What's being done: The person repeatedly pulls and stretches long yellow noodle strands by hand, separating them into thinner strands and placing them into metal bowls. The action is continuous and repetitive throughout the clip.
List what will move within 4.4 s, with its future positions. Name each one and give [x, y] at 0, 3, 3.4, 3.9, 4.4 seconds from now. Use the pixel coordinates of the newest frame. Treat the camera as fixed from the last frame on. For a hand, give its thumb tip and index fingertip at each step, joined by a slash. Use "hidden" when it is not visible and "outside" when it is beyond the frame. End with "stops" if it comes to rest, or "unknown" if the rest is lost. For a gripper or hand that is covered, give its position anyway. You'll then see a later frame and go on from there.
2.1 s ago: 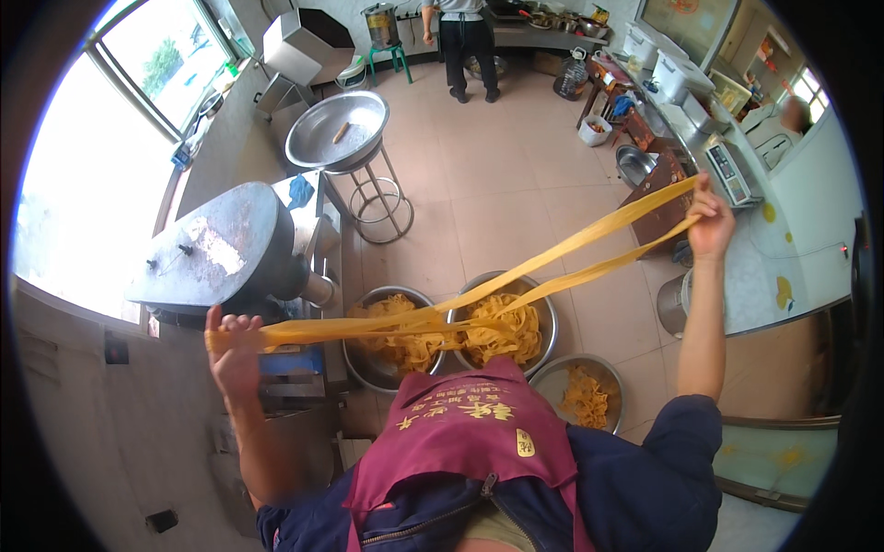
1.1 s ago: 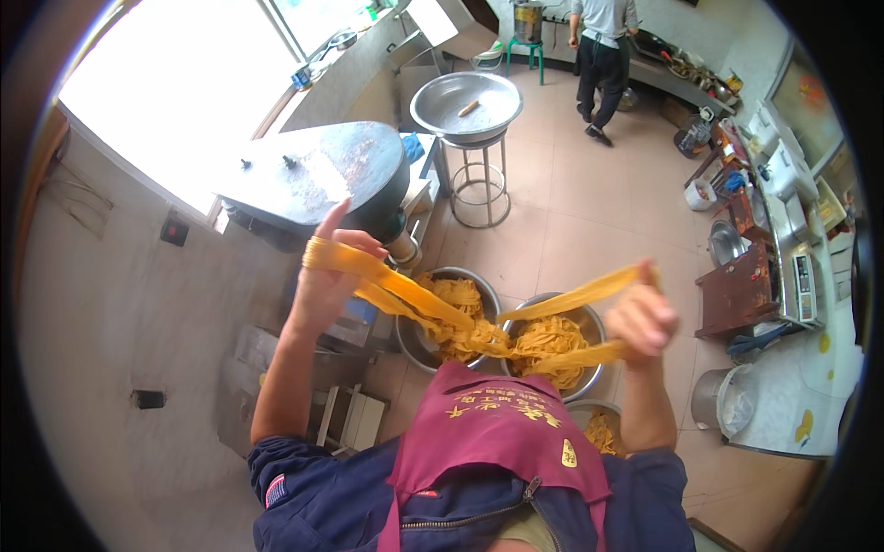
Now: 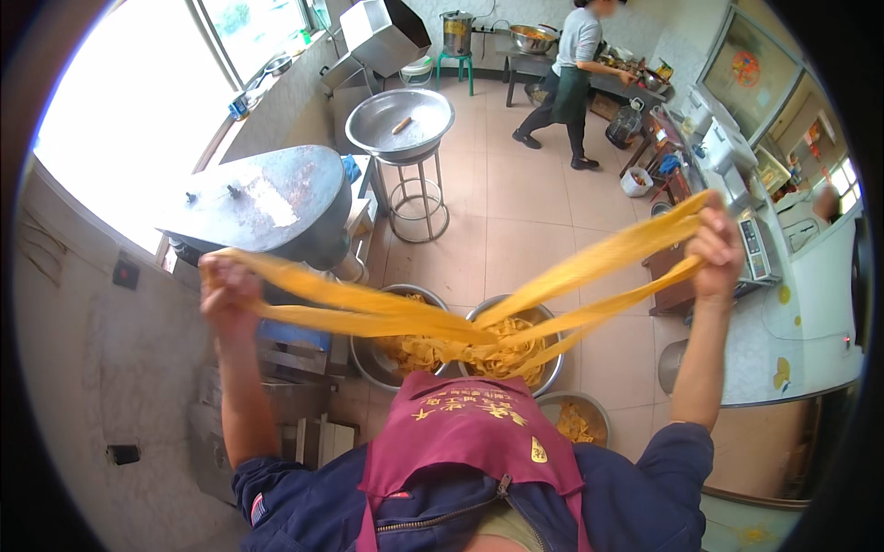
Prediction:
long yellow noodle strands: [477, 328] [524, 295] [472, 331] [468, 324] [466, 352]
left hand: [233, 296]/[215, 265] [379, 345]/[382, 345] [411, 332]/[417, 335] [498, 371]/[505, 363] [395, 323]/[404, 318]
right hand: [720, 218]/[706, 194] [816, 177]/[807, 160] [569, 311]/[566, 309] [456, 312]/[441, 314] [556, 389]/[536, 392]

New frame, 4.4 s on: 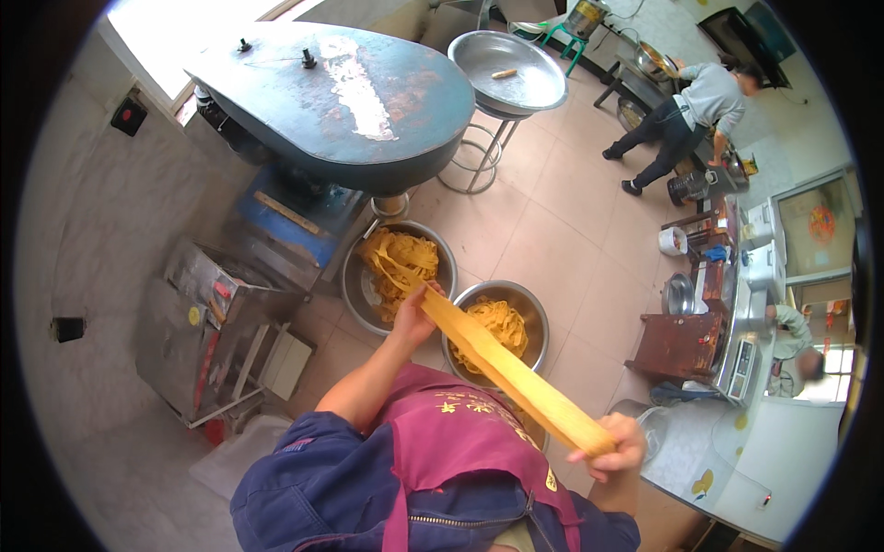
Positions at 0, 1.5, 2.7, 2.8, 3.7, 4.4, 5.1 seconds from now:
long yellow noodle strands: [504, 370] [684, 358] [664, 377] [663, 374] [632, 360] [579, 378] [544, 348]
left hand: [422, 286]/[433, 284] [699, 412]/[742, 388] [662, 398]/[672, 397] [663, 393]/[669, 395] [651, 374]/[681, 351] [440, 278]/[473, 241] [155, 204]/[152, 106]
right hand: [594, 465]/[576, 460] [634, 402]/[646, 382] [655, 412]/[666, 398] [653, 411]/[665, 398] [650, 379]/[672, 366] [724, 374]/[722, 368] [716, 407]/[715, 408]

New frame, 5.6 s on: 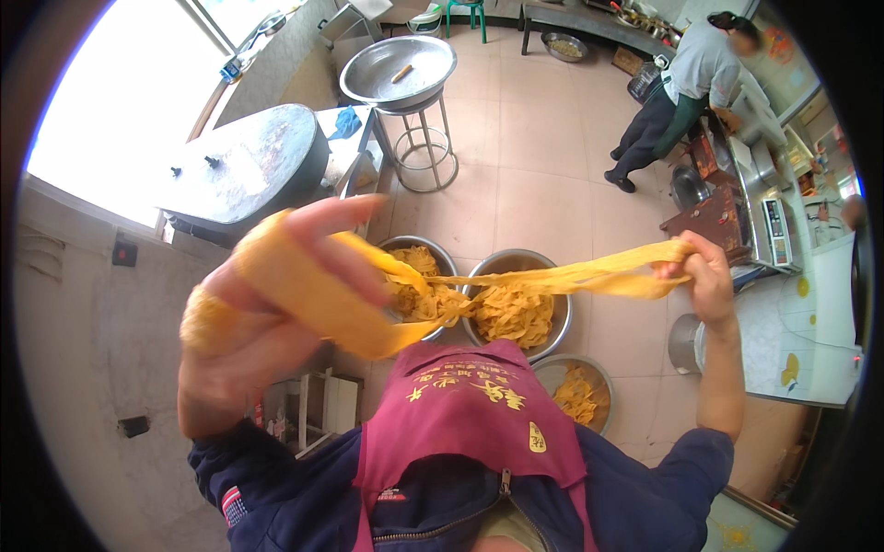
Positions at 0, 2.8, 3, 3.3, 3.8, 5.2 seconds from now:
long yellow noodle strands: [428, 293] [599, 347] [487, 241] [462, 270] [457, 311] [476, 263]
left hand: [328, 319]/[362, 193] [344, 293]/[351, 286] [334, 296]/[344, 288] [353, 315]/[367, 295] [472, 389]/[499, 373] [459, 295]/[507, 242]

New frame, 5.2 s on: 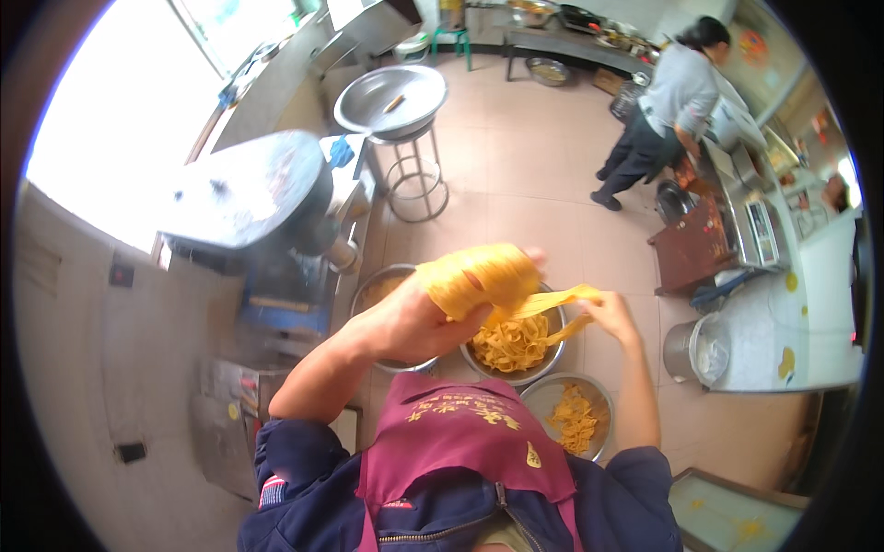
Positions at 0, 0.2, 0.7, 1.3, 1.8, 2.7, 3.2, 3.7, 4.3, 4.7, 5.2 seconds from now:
long yellow noodle strands: [486, 283] [526, 261] [565, 299] [500, 316] [506, 315] [599, 301] [617, 278] [608, 288] [537, 328] [508, 328] [496, 329]
left hand: [489, 307]/[535, 255] [513, 280]/[557, 226] [530, 298]/[559, 287] [384, 214]/[373, 142] [258, 184]/[246, 135] [547, 304]/[569, 250] [590, 313]/[590, 275] [558, 306]/[576, 279] [273, 179]/[294, 134] [124, 224]/[109, 182] [133, 234]/[119, 179]
right hand: [585, 305]/[585, 301] [553, 307]/[551, 282] [594, 319]/[573, 314] [690, 328]/[711, 305] [710, 341]/[729, 324] [627, 313]/[653, 243] [620, 311]/[660, 232] [626, 291]/[666, 232] [681, 309]/[674, 303] [731, 355]/[728, 350] [720, 331]/[714, 305]

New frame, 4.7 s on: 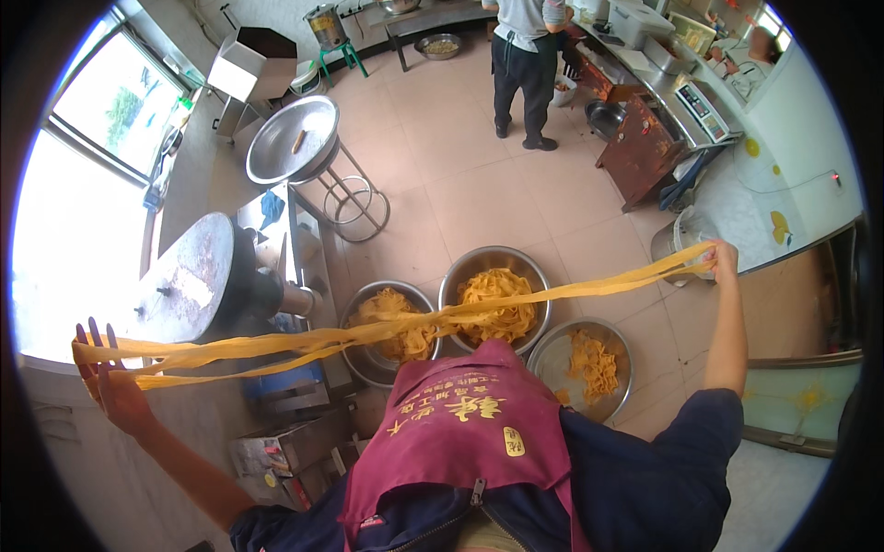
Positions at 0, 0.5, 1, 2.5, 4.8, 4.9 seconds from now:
long yellow noodle strands: [421, 322] [387, 333] [294, 336] [345, 332] [526, 295] [503, 291]
left hand: [100, 361]/[77, 334] [107, 367]/[81, 331] [265, 343]/[261, 305] [230, 399]/[242, 340] [343, 362]/[348, 360] [339, 367]/[344, 362]
right hand: [711, 243]/[706, 239] [682, 226]/[665, 202] [438, 322]/[364, 299] [646, 137]/[613, 44] unknown

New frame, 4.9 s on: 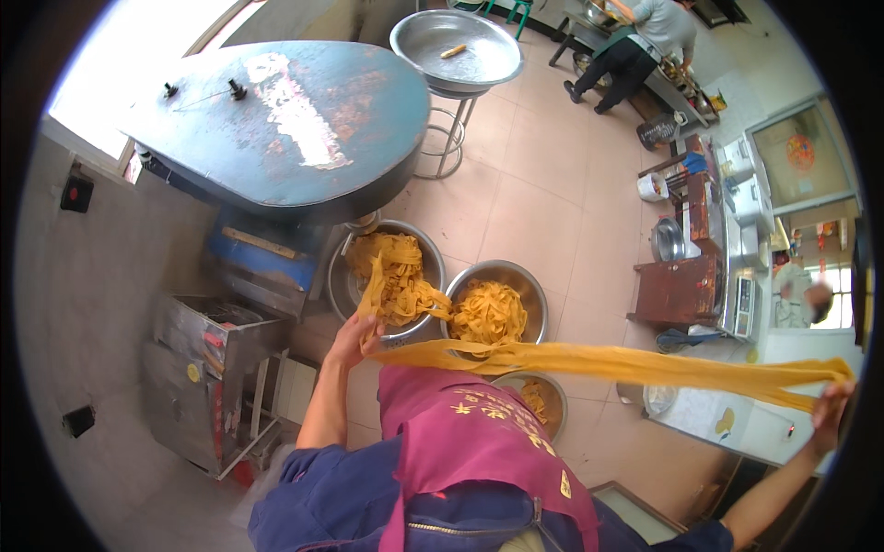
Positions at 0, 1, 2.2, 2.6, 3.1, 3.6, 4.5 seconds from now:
long yellow noodle strands: [587, 362] [672, 393] [521, 362] [533, 358] [546, 364] [611, 370] [597, 383]
left hand: [373, 315]/[379, 312] [482, 423]/[501, 350] [529, 375]/[537, 361] [521, 387]/[527, 375] [549, 371]/[561, 343] [581, 380]/[602, 371] [355, 313]/[376, 241]

